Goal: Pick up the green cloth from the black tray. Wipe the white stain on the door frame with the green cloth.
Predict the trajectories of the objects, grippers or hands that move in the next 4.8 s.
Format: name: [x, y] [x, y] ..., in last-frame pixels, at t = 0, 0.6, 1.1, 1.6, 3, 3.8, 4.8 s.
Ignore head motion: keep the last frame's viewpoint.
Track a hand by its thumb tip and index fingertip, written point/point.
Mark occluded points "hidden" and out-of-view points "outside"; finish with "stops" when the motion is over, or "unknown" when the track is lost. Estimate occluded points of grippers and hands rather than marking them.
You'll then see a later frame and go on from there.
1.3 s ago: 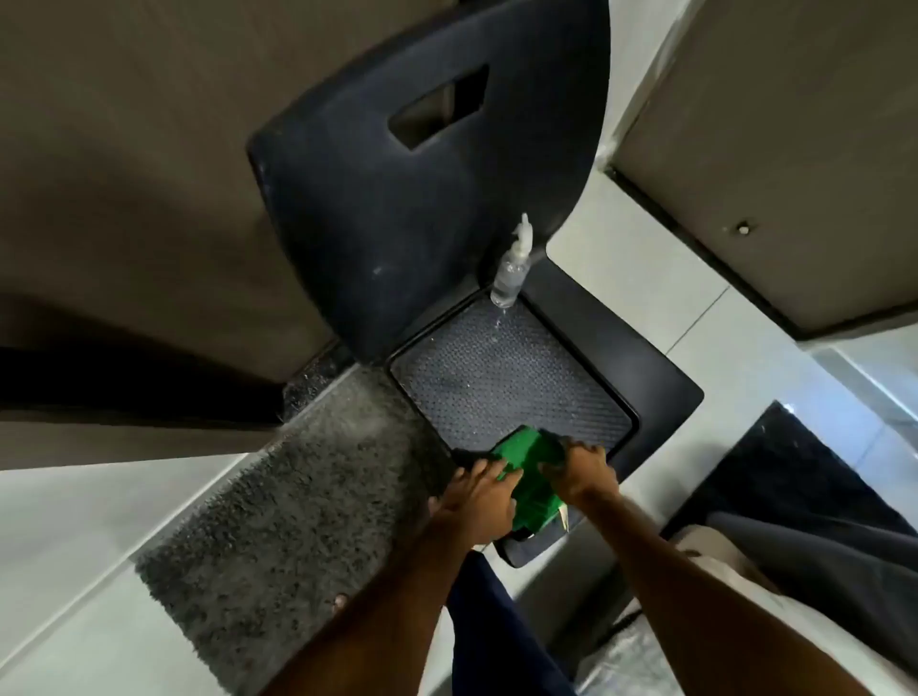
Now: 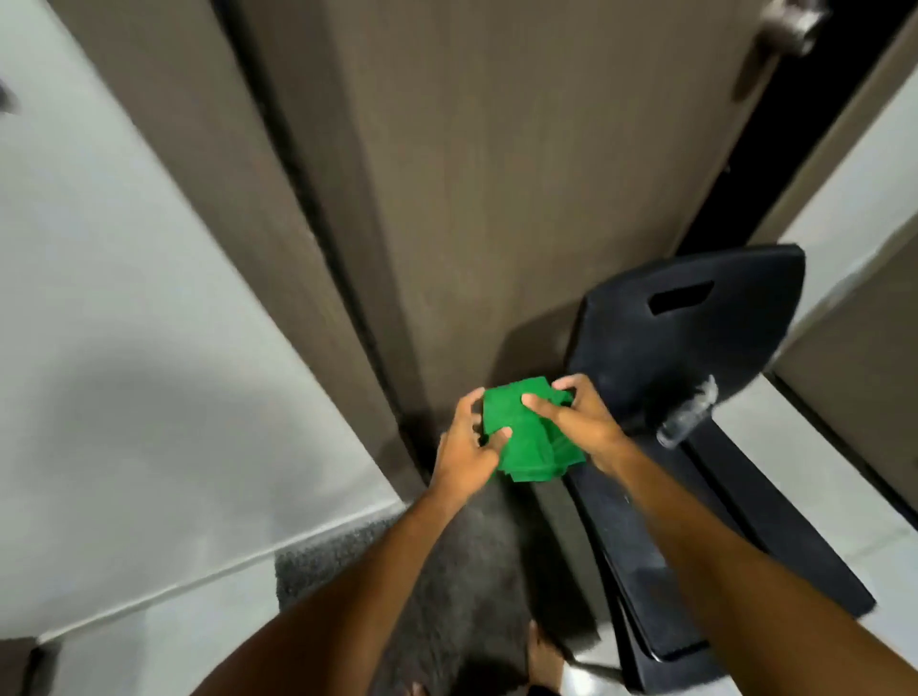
green cloth: [529, 429] outside outside outside hidden hidden outside
left hand: [513, 431]/[488, 393] outside unknown
right hand: [523, 398]/[549, 389] outside outside outside unknown

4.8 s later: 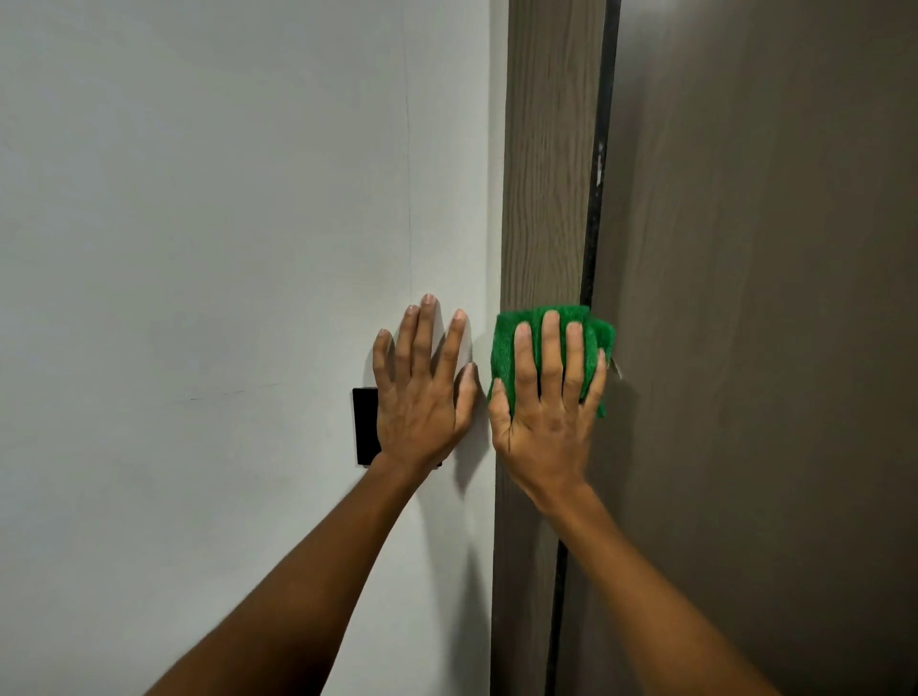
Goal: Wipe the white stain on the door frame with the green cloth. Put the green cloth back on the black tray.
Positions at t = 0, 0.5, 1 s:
green cloth: [551, 362] [549, 442] [664, 602]
left hand: [467, 367]/[449, 311] [519, 434]/[492, 404] [637, 584]/[635, 545]
right hand: [503, 377]/[533, 323] [548, 432]/[623, 387] [652, 619]/[672, 561]

